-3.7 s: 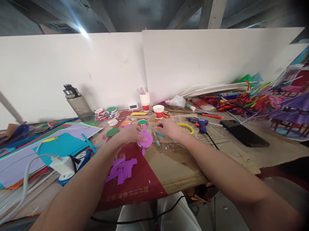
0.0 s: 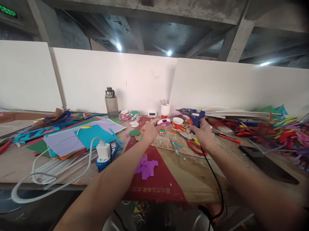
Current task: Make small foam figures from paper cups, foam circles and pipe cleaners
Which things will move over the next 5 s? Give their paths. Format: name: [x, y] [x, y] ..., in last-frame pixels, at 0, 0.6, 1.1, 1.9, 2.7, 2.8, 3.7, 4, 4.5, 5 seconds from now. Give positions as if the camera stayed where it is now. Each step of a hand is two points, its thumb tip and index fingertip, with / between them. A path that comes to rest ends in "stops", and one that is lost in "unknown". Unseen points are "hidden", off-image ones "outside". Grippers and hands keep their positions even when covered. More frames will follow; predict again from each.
purple foam disc figure with white cup rim: [164, 123] [161, 120] [163, 121] [163, 121] [163, 121] [163, 121] [161, 121] [162, 121] [157, 116] [162, 119]
blue hot glue gun: [194, 116] [191, 122] [190, 122] [190, 123] [189, 123] [189, 123] [209, 130] [214, 132] [213, 139] [213, 139]
left hand: [168, 125]/[166, 121] [159, 124]/[163, 121] [158, 126]/[165, 122] [158, 125]/[164, 122] [158, 125]/[164, 122] [158, 125]/[164, 122] [163, 123]/[162, 119] [164, 123]/[163, 119] [160, 117]/[156, 114] [165, 122]/[162, 118]
right hand: [188, 124]/[190, 120] [187, 130]/[185, 123] [186, 131]/[185, 125] [186, 131]/[185, 127] [187, 131]/[185, 125] [187, 132]/[185, 124] unknown

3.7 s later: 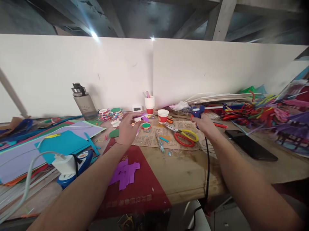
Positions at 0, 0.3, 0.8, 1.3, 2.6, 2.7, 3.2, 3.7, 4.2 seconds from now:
purple foam disc figure with white cup rim: [140, 118] [140, 118] [134, 113] [141, 116] [148, 122] [148, 122] [151, 125] [152, 127] [157, 130]
blue hot glue gun: [194, 120] [199, 121] [199, 128] stops
small blue foam strip: [164, 139] [164, 139] [164, 139] [163, 139] [163, 140] [163, 140] [164, 134] [165, 131] hidden
left hand: [142, 120]/[141, 115] [143, 120]/[142, 115] [138, 114]/[134, 111] [144, 119]/[141, 114] [152, 125]/[149, 120] [152, 125]/[150, 120] [155, 129]/[153, 123] [155, 130]/[154, 126] [155, 134]/[159, 130]

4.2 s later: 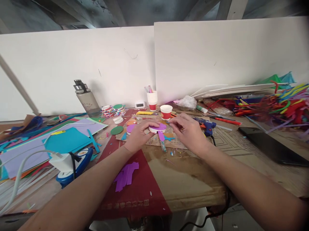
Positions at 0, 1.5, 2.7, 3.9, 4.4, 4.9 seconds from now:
purple foam disc figure with white cup rim: [157, 128] [159, 130] [160, 132] [161, 132] [160, 133] [161, 135]
left hand: [155, 131]/[160, 127] [161, 133]/[160, 128] [164, 135]/[160, 131] [164, 132]/[162, 128] [165, 133]/[161, 130] [165, 135]/[161, 133]
right hand: [172, 124]/[168, 125] [165, 135]/[162, 127] [167, 133]/[167, 115] [167, 130]/[168, 116] [168, 129]/[167, 117] [174, 117]/[169, 115]

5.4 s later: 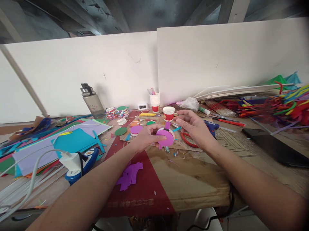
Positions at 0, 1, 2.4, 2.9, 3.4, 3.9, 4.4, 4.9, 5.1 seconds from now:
purple foam disc figure with white cup rim: [165, 137] [163, 138] [156, 126] [158, 128] [149, 122] [157, 127] [166, 137] stops
small blue foam strip: [177, 130] hidden hidden hidden [149, 112] [161, 114] [173, 126] stops
left hand: [168, 138]/[164, 134] [159, 136]/[170, 133] [161, 128]/[161, 122] [162, 129]/[161, 124] [151, 122]/[149, 120] [161, 127]/[160, 124] [171, 137]/[169, 133] stops
right hand: [177, 118]/[177, 115] [210, 104]/[212, 110] [171, 129]/[176, 123] [174, 128]/[173, 133] [185, 142]/[186, 153] [172, 127]/[169, 125] [173, 122]/[174, 128] [179, 121]/[173, 120] [173, 128]/[167, 123]

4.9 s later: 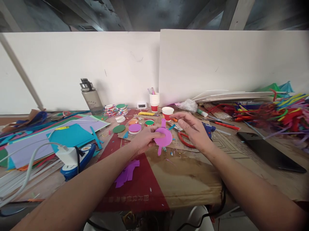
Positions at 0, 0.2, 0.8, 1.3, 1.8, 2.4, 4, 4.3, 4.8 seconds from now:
purple foam disc figure with white cup rim: [163, 137] [164, 138] [162, 135] [164, 133] [164, 134] [164, 131] [153, 121] [152, 120] [151, 119]
blue hot glue gun: [209, 129] [209, 129] [209, 129] [209, 129] [209, 129] [209, 129] hidden [193, 110] [179, 120]
left hand: [167, 136]/[167, 132] [168, 138]/[168, 132] [166, 133]/[165, 131] [162, 137]/[167, 133] [161, 136]/[164, 135] [158, 132]/[163, 132] [148, 125]/[153, 121] [146, 124]/[150, 121] [145, 124]/[149, 123]
right hand: [178, 121]/[171, 119] [171, 128]/[165, 123] [177, 120]/[175, 116] [178, 119]/[172, 124] [175, 129]/[170, 138] [177, 122]/[177, 125] unknown

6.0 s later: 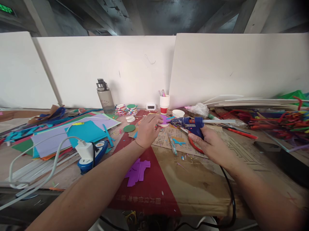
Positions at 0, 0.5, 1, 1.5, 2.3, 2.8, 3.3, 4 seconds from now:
purple foam disc figure with white cup rim: [163, 121] [163, 120] [163, 121] [161, 120] [162, 119] [162, 120] [164, 123] [173, 131]
blue hot glue gun: [193, 124] [192, 125] [192, 125] [193, 124] [214, 124] [218, 134] stops
small blue foam strip: [179, 142] [179, 142] [179, 142] [179, 142] [179, 142] [179, 142] [177, 141] [185, 128]
left hand: [158, 125]/[162, 125] [158, 123]/[162, 124] [157, 124]/[161, 124] [157, 124]/[159, 121] [160, 123]/[160, 120] [160, 124]/[161, 121] [162, 126]/[164, 122] [167, 131]/[172, 130]
right hand: [189, 134]/[187, 131] [189, 135]/[190, 136] [189, 135]/[190, 135] [191, 133]/[191, 131] [211, 128]/[213, 130] [190, 131]/[190, 130] [184, 141]/[181, 143] [187, 129]/[188, 130]

